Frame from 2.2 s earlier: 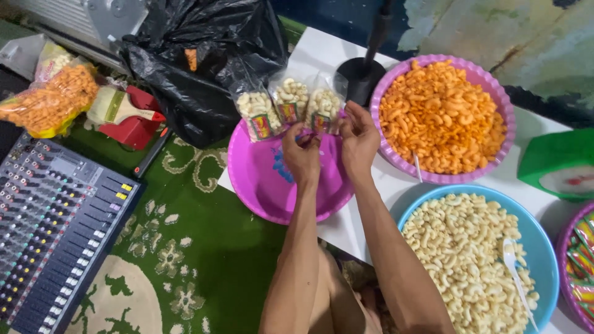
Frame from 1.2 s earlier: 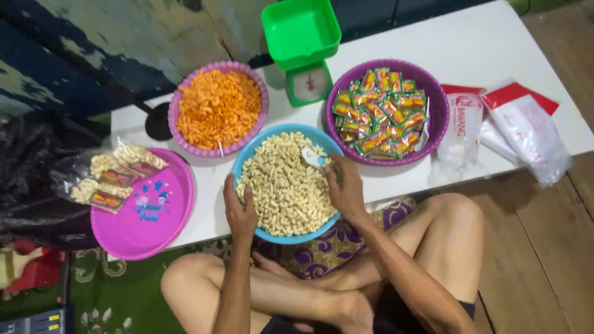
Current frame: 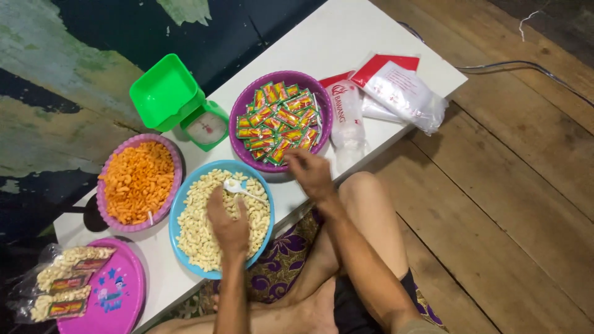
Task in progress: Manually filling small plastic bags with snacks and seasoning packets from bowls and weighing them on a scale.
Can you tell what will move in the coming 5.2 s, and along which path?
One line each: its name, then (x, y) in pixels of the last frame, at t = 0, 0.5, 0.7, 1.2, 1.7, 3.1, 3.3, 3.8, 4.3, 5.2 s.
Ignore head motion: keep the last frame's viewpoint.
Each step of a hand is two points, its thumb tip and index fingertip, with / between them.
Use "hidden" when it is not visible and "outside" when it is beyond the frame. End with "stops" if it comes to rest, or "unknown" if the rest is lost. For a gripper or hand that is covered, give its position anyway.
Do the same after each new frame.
small clear plastic bag: hidden hidden hidden hidden (356, 134) (249, 196) (235, 223) (226, 226) (239, 229) (209, 246)
left hand: (241, 197)/(223, 184) (344, 152)/(348, 139) (345, 151)/(349, 134) (347, 154)/(352, 138) (349, 156)/(355, 138) (252, 214)/(251, 208) (227, 230)/(229, 222) (223, 238)/(225, 236) (231, 237)/(232, 234) (179, 250)/(183, 243)
right hand: (284, 158)/(282, 153) (358, 151)/(352, 150) (354, 156)/(351, 139) (352, 147)/(352, 124) (352, 139)/(354, 131) (268, 184)/(263, 187) (236, 222)/(237, 208) (238, 199)/(236, 191) (230, 213)/(232, 209) (235, 250)/(231, 246)

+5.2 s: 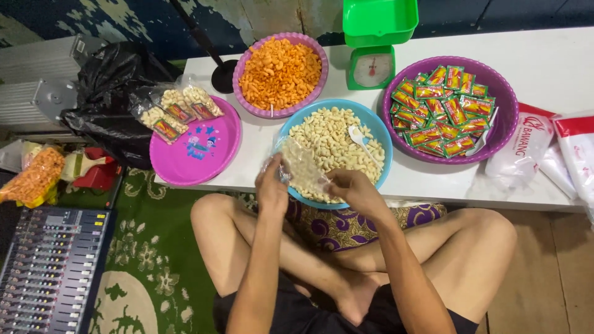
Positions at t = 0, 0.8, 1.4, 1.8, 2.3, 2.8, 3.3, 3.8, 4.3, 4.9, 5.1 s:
small clear plastic bag: (303, 170) (315, 173) (326, 174) (331, 175) (332, 178) (332, 185) (327, 182) (317, 175) (318, 170) (301, 171) (276, 155)
left hand: (276, 156)/(279, 152) (270, 153)/(273, 149) (326, 183)/(326, 183) (318, 175)/(324, 180) (334, 181)/(336, 192) (324, 178)/(326, 182) (318, 179)/(325, 174) (312, 174)/(315, 165) (313, 181)/(319, 164) (292, 181)/(289, 162) (271, 165)/(264, 144)
right hand: (326, 189)/(322, 182) (330, 166)/(340, 184) (332, 183)/(340, 189) (336, 181)/(339, 180) (337, 186)/(344, 194) (338, 184)/(341, 175) (342, 189)/(331, 188) (331, 184)/(318, 168) (325, 176)/(325, 171) (346, 173)/(336, 158) (374, 154)/(376, 150)

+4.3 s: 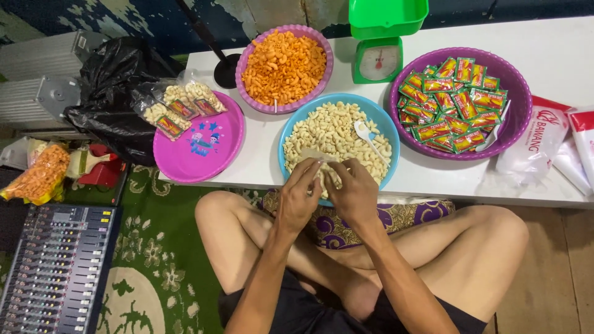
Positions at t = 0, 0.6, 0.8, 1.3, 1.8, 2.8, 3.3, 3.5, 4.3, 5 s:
white plastic spoon: (368, 138) (368, 138) (368, 138) (373, 137) (379, 119) (365, 147) (357, 147) (352, 146) (348, 146) (353, 131)
small clear plastic bag: (321, 164) (304, 165) (278, 149) (294, 135) (297, 141) (297, 140) (300, 140) (298, 140) (313, 137) (317, 139)
left hand: (317, 176)/(322, 158) (295, 176)/(292, 157) (273, 159)/(265, 137) (312, 140)/(316, 128) (315, 147)/(317, 136) (311, 146)/(311, 132) (306, 147)/(305, 133) (309, 149)/(306, 133) (335, 145)/(335, 130) (321, 151)/(309, 127)
right hand: (329, 171)/(329, 166) (350, 168)/(340, 152) (379, 147)/(381, 143) (381, 153)/(387, 149) (391, 132)/(389, 121) (368, 148)/(369, 145) (362, 145)/(363, 144) (361, 147)/(361, 146) (356, 148)/(354, 148) (363, 147)/(358, 135)

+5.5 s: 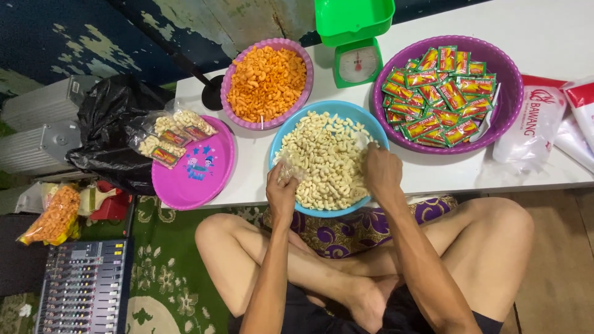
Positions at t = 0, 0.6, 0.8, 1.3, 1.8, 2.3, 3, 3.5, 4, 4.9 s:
white plastic spoon: (365, 144) (346, 148) (341, 148) (325, 155) (318, 145) (370, 134) (349, 155) (346, 147) (342, 146) (364, 141)
small clear plastic bag: (289, 170) (287, 170) (294, 158) (313, 151) (302, 153) (286, 163) (287, 168) (302, 148) (330, 146) (287, 167)
left hand: (293, 179)/(281, 162) (290, 180)/(278, 161) (296, 166)/(285, 147) (319, 157)/(309, 136) (309, 163)/(297, 139) (281, 170)/(273, 152) (280, 178)/(270, 160) (304, 154)/(296, 134) (334, 151)/(325, 127) (285, 182)/(270, 164)
right hand: (373, 161)/(371, 152) (356, 159)/(351, 150) (354, 154)/(348, 149) (335, 163)/(329, 155) (335, 161)/(326, 149) (377, 146)/(375, 138) (357, 162)/(351, 156) (356, 150)/(351, 146) (351, 152)/(345, 146) (367, 158)/(370, 148)

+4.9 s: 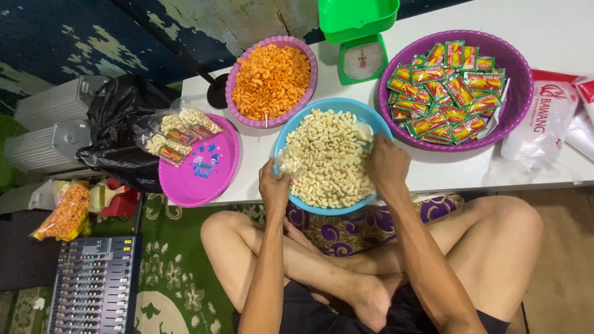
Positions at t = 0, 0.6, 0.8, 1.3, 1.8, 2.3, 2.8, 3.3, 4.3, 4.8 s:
white plastic spoon: (368, 135) (353, 142) (347, 140) (341, 139) (346, 128) (358, 141) (351, 150) (353, 137) (358, 131) (362, 134)
small clear plastic bag: (290, 162) (288, 160) (294, 147) (322, 142) (309, 146) (291, 164) (288, 161) (315, 141) (295, 165) (290, 167)
left hand: (287, 177)/(272, 159) (282, 172)/(268, 154) (293, 156)/(283, 133) (326, 146)/(317, 124) (310, 156)/(300, 128) (282, 176)/(272, 160) (280, 173)/(270, 154) (316, 150)/(310, 127) (280, 171)/(277, 157) (268, 175)/(275, 167)
right hand: (371, 153)/(374, 143) (360, 147)/(356, 144) (358, 145)/(355, 142) (351, 149)/(347, 142) (356, 142)/(352, 133) (369, 150)/(368, 151) (359, 153)/(354, 150) (366, 141)/(362, 138) (368, 142)/(364, 134) (374, 142)/(369, 136)

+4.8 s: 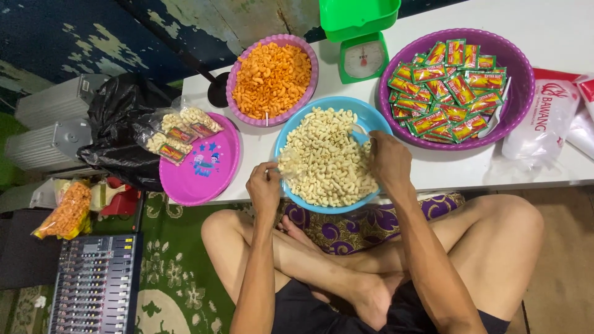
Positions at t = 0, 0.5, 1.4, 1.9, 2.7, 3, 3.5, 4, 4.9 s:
white plastic spoon: (364, 134) (329, 130) (320, 134) (321, 135) (319, 139) (323, 139) (327, 140) (321, 135) (320, 137)
small clear plastic bag: (291, 166) (308, 164) (310, 168) (313, 176) (309, 170) (312, 172) (317, 175) (310, 175) (308, 173)
left hand: (269, 173)/(277, 166) (295, 176)/(302, 162) (297, 170)/(304, 167) (304, 167)/(306, 159) (296, 153)/(296, 167) (303, 158)/(299, 168) (311, 172)/(314, 163) (306, 170)/(305, 171) (296, 166)/(304, 170)
right hand: (376, 141)/(370, 135) (330, 158)/(323, 152) (327, 160)/(321, 157) (326, 161)/(321, 155) (324, 174)/(316, 157) (329, 163)/(321, 156) (330, 160)/(323, 156) (322, 165)/(321, 158) (327, 169)/(319, 155)

